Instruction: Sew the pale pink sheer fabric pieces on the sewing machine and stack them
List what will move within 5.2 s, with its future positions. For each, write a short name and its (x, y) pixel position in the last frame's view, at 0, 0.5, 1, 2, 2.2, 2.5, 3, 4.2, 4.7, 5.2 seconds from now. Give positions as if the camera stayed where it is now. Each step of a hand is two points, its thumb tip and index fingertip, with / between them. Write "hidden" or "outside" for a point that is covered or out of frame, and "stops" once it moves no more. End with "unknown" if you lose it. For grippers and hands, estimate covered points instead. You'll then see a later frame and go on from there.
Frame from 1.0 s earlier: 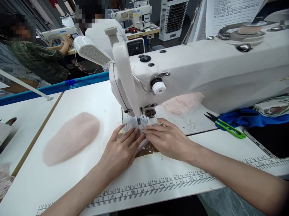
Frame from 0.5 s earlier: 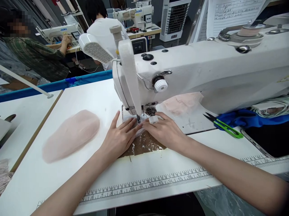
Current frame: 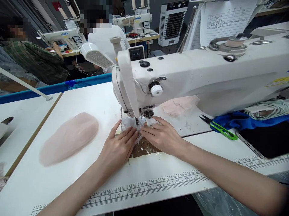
pale pink sheer fabric piece: (139, 132) (139, 131) (138, 128) (136, 137) (134, 141) (133, 139) (140, 135) (142, 134) (140, 134) (140, 132)
left hand: (135, 141)/(141, 133) (135, 138)/(140, 131) (134, 135)/(140, 128) (141, 145)/(136, 130) (130, 132)/(137, 128) (125, 131)/(138, 126) (126, 132)/(140, 129) (131, 138)/(142, 131) (131, 137)/(140, 129) (130, 138)/(139, 127)
right hand: (146, 130)/(141, 132) (146, 130)/(141, 132) (146, 128)/(141, 129) (150, 126)/(143, 128) (144, 134)/(138, 135) (145, 139)/(138, 137) (143, 134)/(144, 130) (146, 129)/(142, 120) (143, 140)/(141, 129) (146, 133)/(143, 136)

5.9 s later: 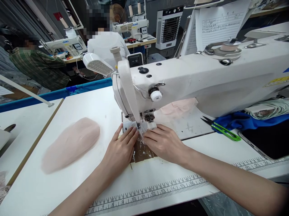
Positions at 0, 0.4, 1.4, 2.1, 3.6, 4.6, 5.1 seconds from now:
pale pink sheer fabric piece: (141, 134) (140, 131) (140, 131) (139, 129) (138, 128) (126, 166) outside
left hand: (133, 142)/(142, 131) (134, 140)/(141, 130) (133, 143)/(141, 135) (135, 139)/(139, 130) (134, 134)/(137, 124) (119, 146)/(111, 151) (92, 202)/(101, 171)
right hand: (147, 137)/(143, 140) (148, 134)/(144, 138) (148, 139)/(143, 138) (143, 138)/(141, 133) (146, 130)/(145, 127) (144, 166)/(138, 159) (120, 191)/(112, 189)

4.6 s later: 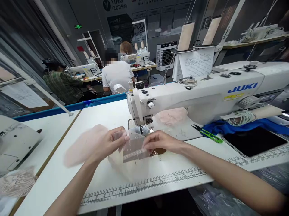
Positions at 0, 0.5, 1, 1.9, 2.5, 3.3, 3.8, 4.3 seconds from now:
pale pink sheer fabric piece: (135, 149) (130, 193) (102, 186) (86, 140) (87, 138) (91, 142) stops
left hand: (130, 136)/(124, 141) (116, 164)/(119, 149) (90, 176)/(88, 180) (77, 137)/(77, 131) (82, 138)/(84, 128) (79, 143)/(75, 130) (146, 156)/(154, 150) (173, 141)/(174, 132)
right hand: (146, 148)/(142, 148) (132, 156)/(126, 160) (114, 164)/(109, 157) (101, 134)/(94, 122) (100, 132)/(89, 122) (131, 144)/(122, 140) (182, 122)/(173, 119) (176, 121)/(168, 121)

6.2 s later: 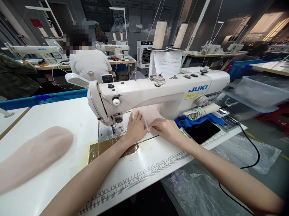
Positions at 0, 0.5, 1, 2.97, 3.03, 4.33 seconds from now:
pale pink sheer fabric piece: (148, 118) (153, 118) (153, 130) (112, 163) (113, 163) (113, 155)
left hand: (147, 125)/(146, 114) (147, 105)/(147, 104) (148, 100)/(145, 97) (114, 148)/(113, 142) (115, 148)/(114, 142) (108, 147)/(112, 147)
right hand: (154, 126)/(150, 128) (161, 127)/(158, 128) (163, 150)/(162, 154) (113, 146)/(121, 149) (115, 145)/(121, 148) (116, 145)/(115, 144)

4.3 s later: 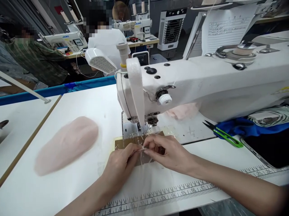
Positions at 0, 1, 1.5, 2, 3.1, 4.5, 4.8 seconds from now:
pale pink sheer fabric piece: (144, 163) (143, 167) (147, 153) (146, 153) (146, 150) (145, 138) (145, 139)
left hand: (136, 150)/(141, 151) (140, 153)/(141, 156) (137, 152)/(144, 146) (140, 147)/(144, 137) (141, 144)/(142, 134) (131, 138)/(141, 141) (141, 140)/(137, 152)
right hand: (146, 151)/(145, 148) (147, 150)/(146, 155) (144, 134)/(143, 136) (146, 139)/(144, 133) (147, 134)/(144, 129) (155, 137)/(149, 137) (153, 135)/(147, 135)

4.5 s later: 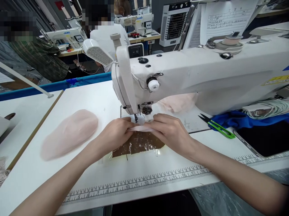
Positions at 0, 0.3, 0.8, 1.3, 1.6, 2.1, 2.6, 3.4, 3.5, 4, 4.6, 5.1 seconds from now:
pale pink sheer fabric piece: (141, 128) (141, 128) (141, 135) (140, 135) (140, 132) (139, 127) (139, 125) (140, 133) (139, 132) (139, 129) (137, 127) (136, 125)
left hand: (128, 129)/(137, 132) (136, 129)/(133, 140) (135, 145)/(143, 139) (135, 144)/(142, 137) (134, 139)/(141, 132) (133, 131)/(139, 124) (131, 126)/(134, 127) (135, 137)/(139, 133) (135, 138)/(140, 133) (134, 135)/(140, 129) (131, 133)/(138, 129) (131, 131)/(137, 127)
right hand: (149, 126)/(144, 127) (148, 124)/(142, 125) (150, 139)/(147, 143) (149, 137)/(145, 141) (148, 131)/(144, 135) (145, 123)/(142, 126) (142, 124)/(140, 125) (144, 133)/(142, 136) (146, 133)/(142, 137) (145, 131)/(141, 134) (144, 129)/(140, 129) (142, 129)/(139, 128)

